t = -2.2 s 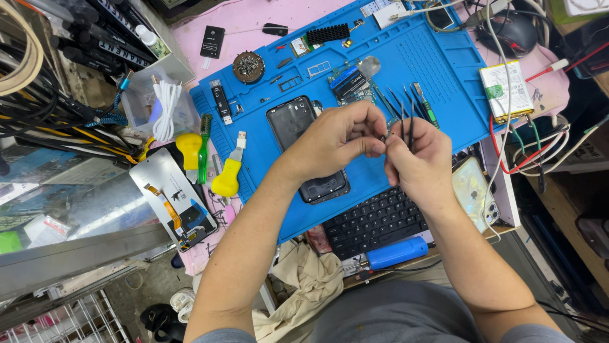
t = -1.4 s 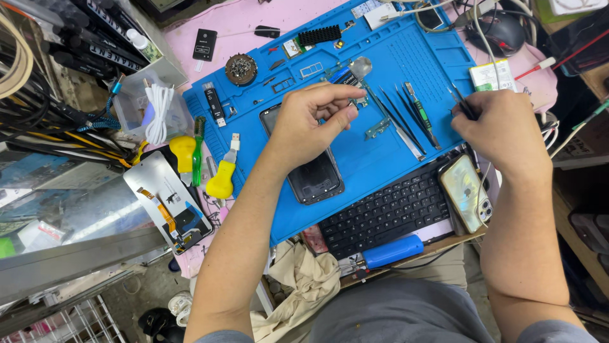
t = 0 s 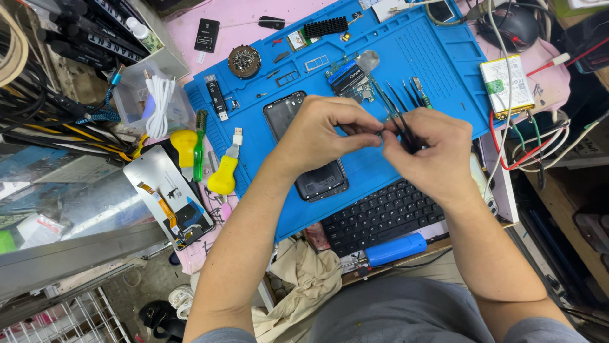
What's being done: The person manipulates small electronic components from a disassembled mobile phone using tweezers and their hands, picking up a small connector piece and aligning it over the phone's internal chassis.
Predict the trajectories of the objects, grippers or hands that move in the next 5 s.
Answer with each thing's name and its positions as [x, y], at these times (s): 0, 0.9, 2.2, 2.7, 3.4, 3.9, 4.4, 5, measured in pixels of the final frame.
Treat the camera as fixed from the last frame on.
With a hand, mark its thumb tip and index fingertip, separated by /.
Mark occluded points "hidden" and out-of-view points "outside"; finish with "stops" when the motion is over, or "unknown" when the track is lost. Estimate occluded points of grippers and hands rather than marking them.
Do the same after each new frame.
black tweezers: [404, 131] [416, 122] [492, 101] [508, 101] [466, 78] [444, 81] stops
small rectangular metal phone component: [382, 132] [381, 126] [380, 132] [363, 112] [316, 61] [332, 70] [353, 95] [357, 104]
green and black precision knife: [424, 100] [424, 100] [424, 100] [424, 100] [424, 100] [436, 111] [433, 109] [430, 128]
left hand: [377, 142]/[379, 127] [379, 136]/[380, 119] [373, 139]/[379, 119] [356, 118]/[358, 99] [309, 53]/[320, 48] [329, 68]/[338, 58] [351, 103]/[360, 82] [352, 111]/[362, 95]
right hand: [388, 133]/[392, 125] [389, 120]/[388, 121] [478, 110]/[482, 111] [480, 107]/[488, 108] [447, 87]/[456, 60] [432, 108]/[439, 96] [436, 107]/[439, 103] [415, 127]/[404, 111]

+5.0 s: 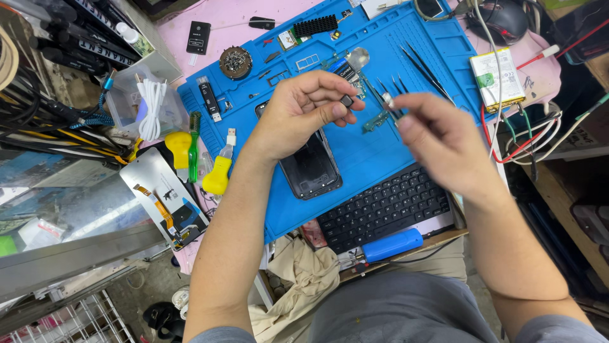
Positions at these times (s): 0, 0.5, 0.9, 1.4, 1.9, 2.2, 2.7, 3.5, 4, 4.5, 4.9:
small rectangular metal phone component: [346, 101] [352, 113] [349, 118] [352, 112] [354, 108] [357, 107] [357, 108] [356, 114] [356, 110] [359, 105] [359, 106]
green and black precision knife: [398, 114] [374, 136] [375, 139] [372, 137] [368, 130] [370, 127] [378, 142] [388, 137] [387, 138] [379, 125] [376, 123]
left hand: [342, 108]/[351, 92] [348, 121]/[353, 103] [349, 123]/[349, 110] [356, 123]/[363, 105] [352, 117]/[368, 99] [356, 117]/[363, 102] [359, 115]/[353, 111] [355, 121]/[357, 117] [355, 118]/[354, 118] [359, 111]/[363, 109] [359, 115]/[358, 116]
right hand: [405, 122]/[393, 106] [372, 141]/[363, 124] [374, 145]/[364, 128] [367, 143]/[360, 120] [372, 132]/[360, 115] [373, 129]/[362, 112] [363, 130]/[365, 128] [367, 129]/[368, 132] [367, 126]/[363, 123] [383, 117]/[367, 116] [374, 130]/[372, 100]

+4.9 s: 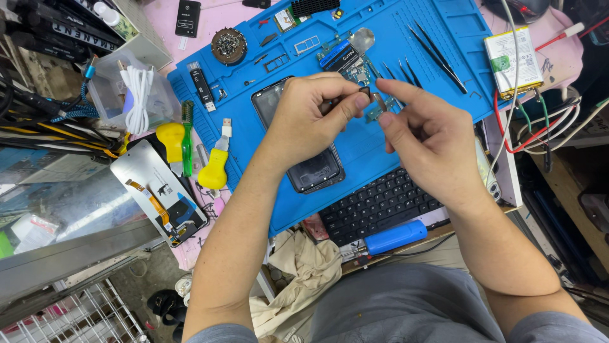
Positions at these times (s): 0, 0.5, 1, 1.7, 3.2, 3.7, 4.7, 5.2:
small rectangular metal phone component: [365, 91] [367, 94] [367, 101] [374, 112] [370, 119] [360, 106] [362, 103] [363, 102]
green and black precision knife: [384, 111] [380, 113] [417, 105] [409, 104] [405, 117] [401, 148] [384, 150] [377, 130]
left hand: [365, 101]/[364, 102] [367, 102]/[366, 99] [365, 105]/[359, 124] [374, 124]/[380, 100] [367, 123]/[357, 120] [358, 112]/[353, 117] [359, 110]/[354, 109] [361, 111]/[346, 114]
right hand: [382, 118]/[380, 85] [377, 118]/[375, 91] [390, 107]/[381, 92] [390, 104]/[386, 108] [376, 123]/[377, 121] [394, 116]/[372, 91] [377, 116]/[367, 100] [377, 113]/[368, 103]

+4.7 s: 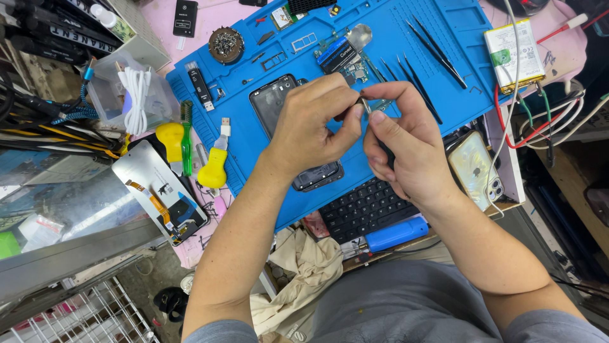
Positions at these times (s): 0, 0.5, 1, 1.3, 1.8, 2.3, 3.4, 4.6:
green and black precision knife: [384, 147] [377, 127] [374, 103] [371, 103] [406, 113] [378, 105] [378, 103] [383, 108]
left hand: [359, 107]/[353, 106] [361, 108]/[346, 111] [365, 99]/[360, 97] [361, 96]/[358, 91] [359, 93]/[357, 90] [363, 95]/[360, 91] [368, 101]/[368, 95] [371, 105]/[369, 99]
right hand: [377, 112]/[367, 97] [377, 109]/[368, 100] [376, 104]/[373, 93] [372, 106]/[371, 96] [378, 106]/[377, 93] [379, 107]/[374, 89] [379, 107]/[384, 89] [385, 114]/[384, 93]

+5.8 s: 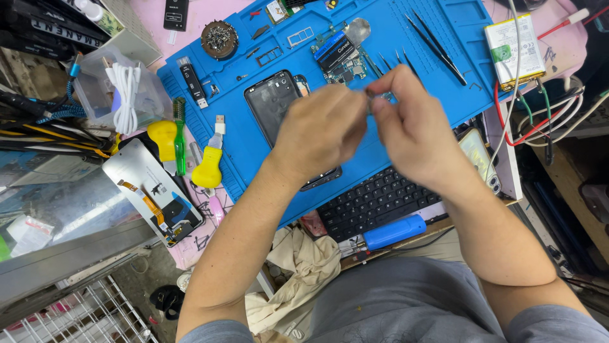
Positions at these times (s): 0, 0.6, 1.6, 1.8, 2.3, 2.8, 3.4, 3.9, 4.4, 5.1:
small rectangular metal phone component: [368, 95] [370, 94] [369, 104] [367, 102] [366, 104] [370, 112] [356, 135] stops
green and black precision knife: hidden [418, 104] [381, 115] [378, 113] [379, 116] [402, 106] [407, 141] [399, 128] [413, 108] [472, 109]
tiny black strip: hidden [371, 134] [371, 134] [371, 134] [371, 134] [371, 134] [371, 134] [371, 117] hidden hidden
left hand: [364, 112]/[362, 104] [366, 101]/[367, 87] [366, 112]/[360, 109] [365, 109]/[359, 108] [365, 111]/[359, 110] [363, 118]/[358, 117] [351, 133]/[343, 128] [361, 128]/[364, 113] [302, 61]/[301, 51] [240, 40]/[241, 33]
right hand: [377, 101]/[373, 91] [395, 102]/[393, 86] [382, 122]/[377, 91] [380, 124]/[377, 97] [380, 124]/[375, 100] [385, 118]/[380, 94] [383, 139]/[383, 131] [378, 125]/[384, 123] [424, 122]/[406, 87] [438, 114]/[452, 103]

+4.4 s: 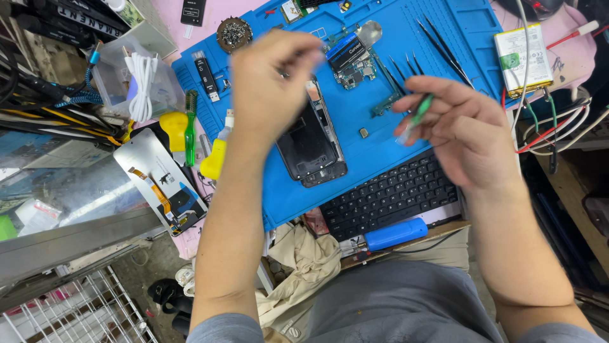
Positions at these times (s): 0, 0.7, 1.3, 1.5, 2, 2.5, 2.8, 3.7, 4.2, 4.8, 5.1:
small rectangular metal phone component: [364, 132] [364, 132] [361, 134] [361, 133] [363, 133] [363, 133] [362, 133] [367, 131] [374, 110] [382, 95] [384, 96]
green and black precision knife: [422, 110] [479, 113] [412, 132] [410, 132] [404, 143] [399, 139] [399, 137] [410, 133] [426, 135] [417, 149] [419, 151]
left hand: [316, 59]/[316, 48] [256, 36]/[257, 29] [351, 139]/[357, 133] [349, 141]/[358, 135] [357, 139]/[358, 136] [356, 137]/[356, 130] [360, 135]/[352, 129] [360, 137]/[354, 130] [369, 118]/[372, 100] [385, 106]/[391, 97] [385, 106]/[383, 107]
right hand: [432, 123]/[416, 89] [445, 117]/[460, 107] [386, 134]/[389, 126] [383, 134]/[387, 128] [380, 139]/[382, 132] [376, 137]/[377, 129] [374, 139]/[376, 132] [380, 135]/[383, 128] [391, 126]/[400, 119] [391, 117]/[406, 117] [392, 116]/[400, 113]

